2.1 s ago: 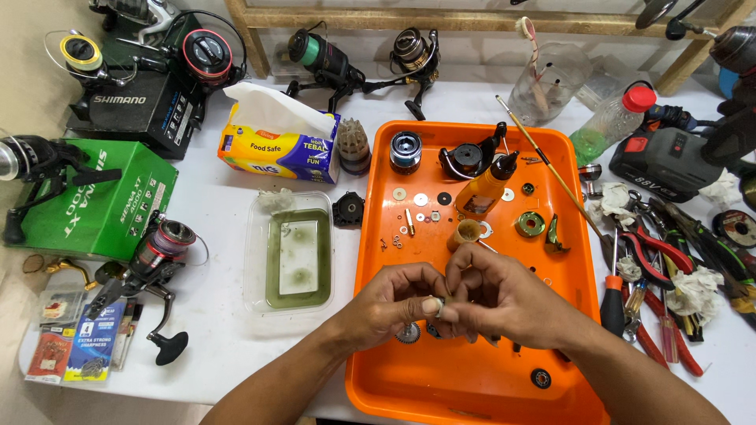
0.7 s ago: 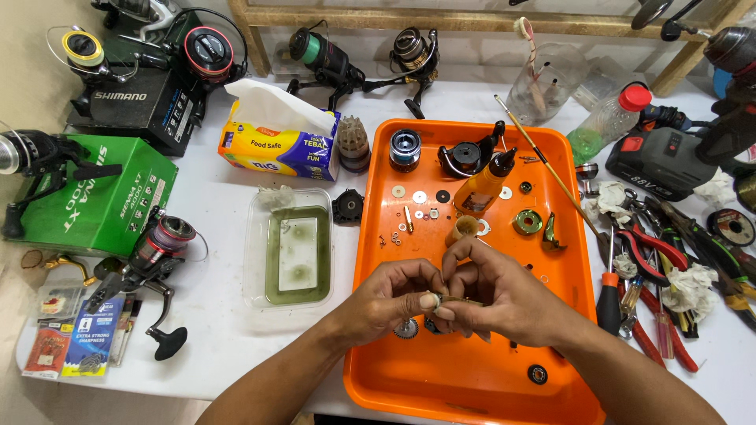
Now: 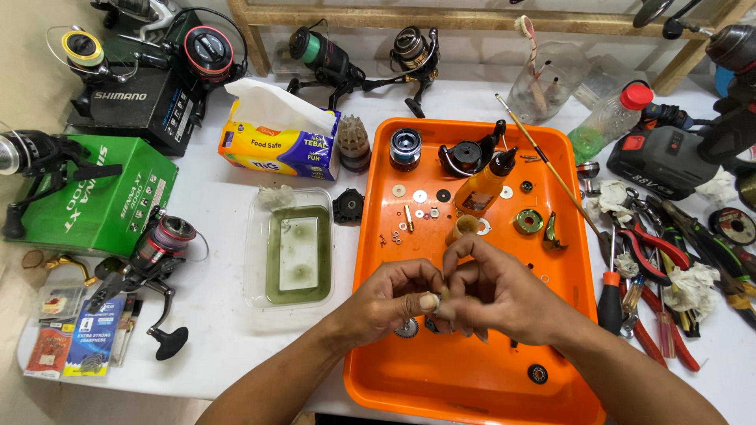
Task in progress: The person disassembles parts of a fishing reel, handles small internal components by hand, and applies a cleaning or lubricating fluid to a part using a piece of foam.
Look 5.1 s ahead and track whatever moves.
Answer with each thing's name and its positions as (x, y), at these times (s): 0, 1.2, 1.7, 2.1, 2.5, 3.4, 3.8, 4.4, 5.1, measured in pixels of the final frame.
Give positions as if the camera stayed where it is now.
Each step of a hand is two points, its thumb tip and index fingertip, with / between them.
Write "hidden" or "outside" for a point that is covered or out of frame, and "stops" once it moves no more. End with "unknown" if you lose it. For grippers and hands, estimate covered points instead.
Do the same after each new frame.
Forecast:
small silver metal bearing: (435, 302) (430, 284) (433, 287) (426, 282) (426, 280) (427, 268) (428, 276) (428, 291) (428, 302)
left hand: (437, 303)/(447, 298) (424, 284)/(427, 277) (431, 288)/(432, 280) (419, 284)/(421, 274) (420, 282)/(421, 272) (421, 273)/(420, 261) (422, 280)/(421, 269) (421, 291)/(427, 282) (423, 299)/(430, 292)
right hand: (441, 314)/(438, 277) (457, 289)/(461, 279) (444, 285)/(459, 285) (451, 278)/(463, 280) (466, 289)/(454, 264) (452, 286)/(442, 267) (448, 294)/(438, 276) (452, 310)/(436, 299) (450, 315)/(436, 305)

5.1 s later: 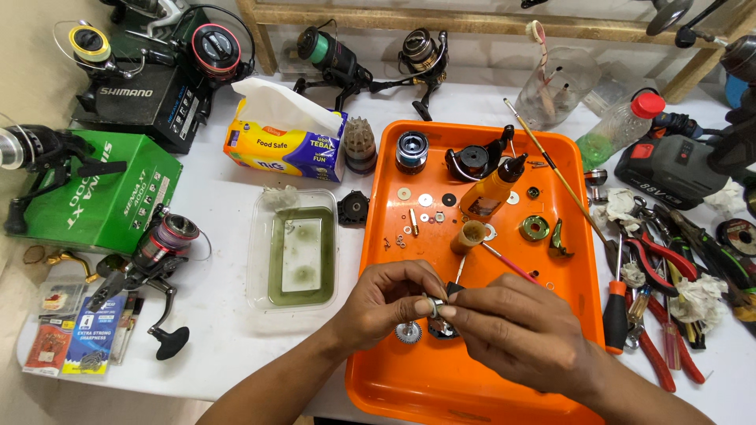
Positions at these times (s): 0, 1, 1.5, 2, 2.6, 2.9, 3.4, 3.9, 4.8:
right hand: (458, 322)/(444, 311) (460, 317)/(445, 314) (462, 321)/(445, 315) (461, 322)/(443, 316) (456, 326)/(443, 320) (460, 324)/(445, 320) (462, 336)/(442, 324) stops

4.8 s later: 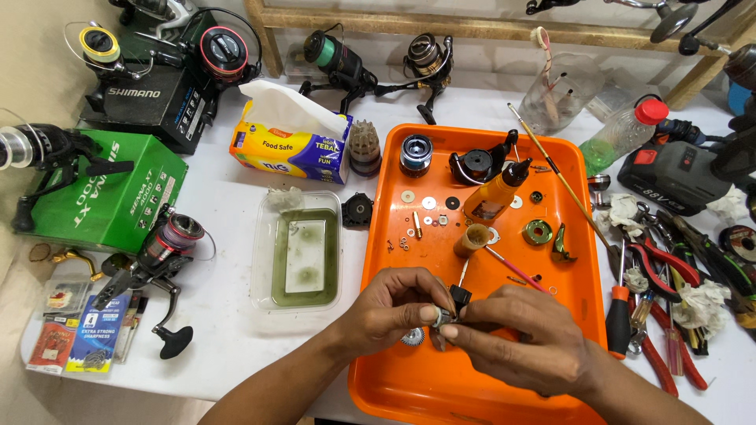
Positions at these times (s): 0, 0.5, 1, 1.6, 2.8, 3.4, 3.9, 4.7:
right hand: (463, 334)/(447, 331) (464, 328)/(448, 324) (462, 322)/(449, 321) (465, 320)/(450, 315) (466, 321)/(449, 320) (464, 328)/(446, 324) (468, 323)/(450, 322) (465, 321)/(451, 317)

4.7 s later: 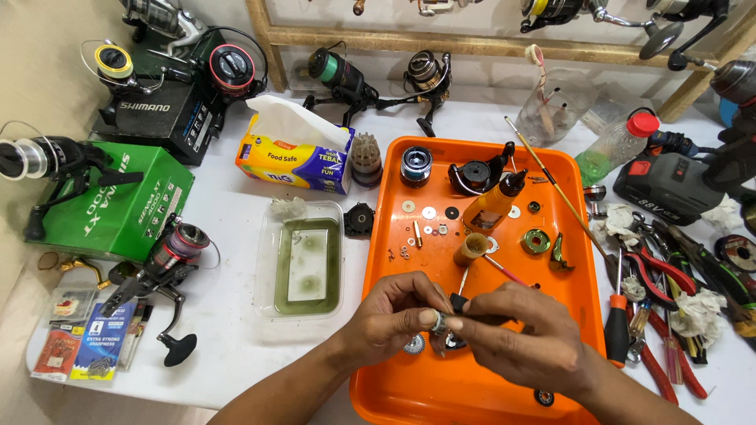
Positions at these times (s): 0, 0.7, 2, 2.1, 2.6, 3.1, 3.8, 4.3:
left hand: (432, 317)/(439, 310) (433, 313)/(439, 308) (435, 315)/(441, 309) (434, 314)/(438, 307) (432, 312)/(438, 305) (434, 314)/(440, 307) (433, 313)/(441, 306) (439, 316)/(439, 281)
right hand: (465, 327)/(451, 323) (466, 330)/(446, 329) (464, 326)/(451, 317) (463, 327)/(450, 320) (468, 324)/(451, 320) (467, 328)/(448, 323) (464, 330)/(447, 324) (471, 316)/(456, 307)

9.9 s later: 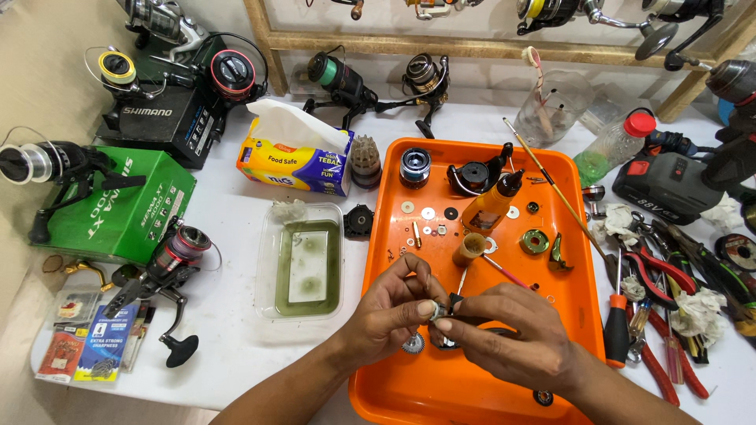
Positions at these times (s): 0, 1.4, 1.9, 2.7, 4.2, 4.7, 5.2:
small silver metal bearing: (437, 311) (434, 311) (434, 308) (437, 308) (438, 317) (441, 322) (441, 326)
left hand: (431, 307)/(422, 288) (431, 307)/(423, 287) (431, 311)/(412, 293) (439, 316)/(417, 308) (431, 315)/(421, 283) (432, 319)/(425, 287) (433, 324)/(430, 290)
right hand: (458, 326)/(440, 324) (459, 317)/(445, 313) (477, 308)/(467, 300) (465, 317)/(454, 302) (469, 331)/(449, 322) (463, 342)/(452, 329) (465, 340)/(454, 331)

